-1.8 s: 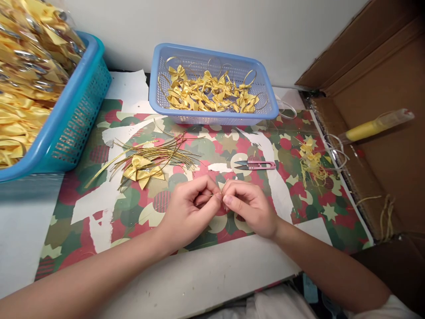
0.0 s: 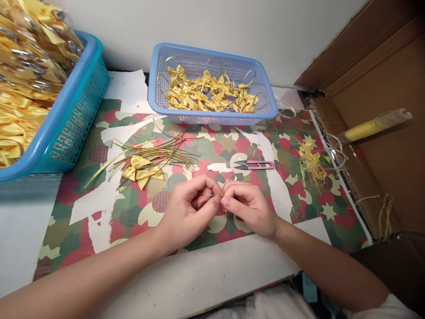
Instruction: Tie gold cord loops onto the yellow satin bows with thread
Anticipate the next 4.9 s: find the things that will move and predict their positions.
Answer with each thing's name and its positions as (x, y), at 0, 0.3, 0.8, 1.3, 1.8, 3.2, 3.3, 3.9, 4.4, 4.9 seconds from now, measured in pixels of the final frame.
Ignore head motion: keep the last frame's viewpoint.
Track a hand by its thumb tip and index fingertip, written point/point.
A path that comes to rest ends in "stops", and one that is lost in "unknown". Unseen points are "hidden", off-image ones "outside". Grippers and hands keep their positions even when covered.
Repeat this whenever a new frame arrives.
short gold cord: (218, 195) (219, 195) (224, 192) (226, 189) (224, 185) (229, 189) (228, 188) (225, 187) (226, 191) (228, 192)
left hand: (218, 195)/(218, 203) (218, 195)/(216, 206) (224, 192)/(221, 203) (227, 186)/(224, 197) (224, 181)/(220, 192) (230, 188)/(225, 194) (229, 188)/(223, 195) (225, 188)/(219, 196) (226, 190)/(222, 197) (228, 189)/(217, 200)
right hand: (220, 200)/(229, 214) (220, 201)/(229, 215) (221, 201)/(235, 215) (219, 204)/(233, 216) (225, 195)/(232, 211) (232, 187)/(234, 197) (232, 186)/(235, 197) (222, 194)/(226, 195) (223, 198)/(224, 200) (231, 195)/(240, 209)

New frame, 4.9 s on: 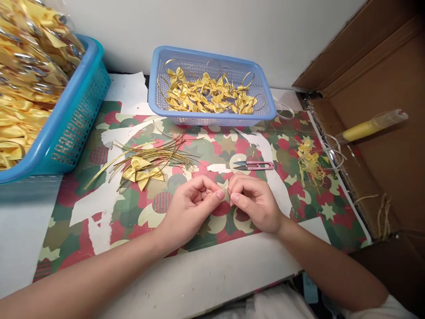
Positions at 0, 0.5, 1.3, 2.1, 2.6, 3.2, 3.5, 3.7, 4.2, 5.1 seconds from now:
right hand: (231, 196)/(240, 209) (228, 199)/(241, 210) (226, 199)/(239, 211) (226, 200)/(238, 211) (226, 201)/(237, 212) (226, 201)/(237, 211) (226, 200)/(238, 212) (226, 201)/(237, 211) (226, 202)/(237, 212) (226, 208)/(238, 218)

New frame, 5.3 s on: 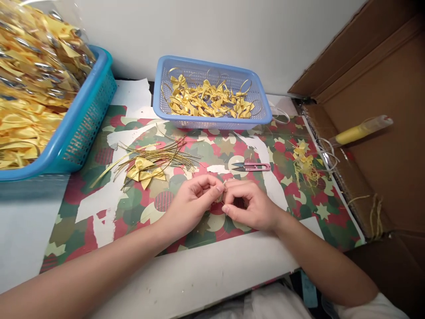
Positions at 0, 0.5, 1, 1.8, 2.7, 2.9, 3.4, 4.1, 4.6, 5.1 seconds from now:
short gold cord: (223, 194) (220, 206) (245, 236) (255, 207) (250, 200) (251, 201) (254, 203) (252, 198) (251, 199) (249, 206)
left hand: (227, 185)/(221, 197) (210, 161)/(209, 172) unknown
right hand: (223, 208)/(236, 216) (223, 213)/(236, 220) (251, 238)/(266, 248) (267, 211)/(260, 208) (256, 202)/(254, 206) (257, 203)/(255, 206) (259, 204)/(259, 204) (258, 196)/(258, 197) (257, 196)/(258, 196) (258, 204)/(259, 203)

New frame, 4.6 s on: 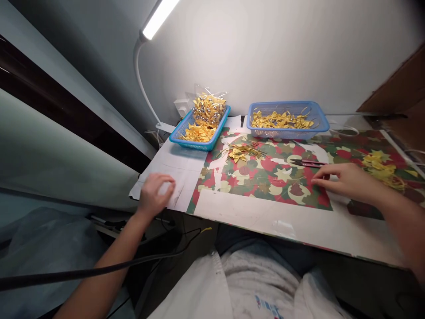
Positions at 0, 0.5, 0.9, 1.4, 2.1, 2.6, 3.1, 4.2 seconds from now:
short gold cord: (306, 183) (303, 185) (304, 184) (298, 189) stops
left hand: (175, 186)/(174, 187) (230, 226)/(238, 238) (218, 224)/(218, 231) (168, 203)/(170, 208) (156, 197)/(156, 199) (123, 196)/(122, 195) (153, 208)/(153, 212) (137, 201)/(140, 210)
right hand: (312, 180)/(314, 184) (311, 180)/(314, 186) (310, 181)/(313, 185) (304, 188)/(307, 191) (304, 195)/(305, 196) stops

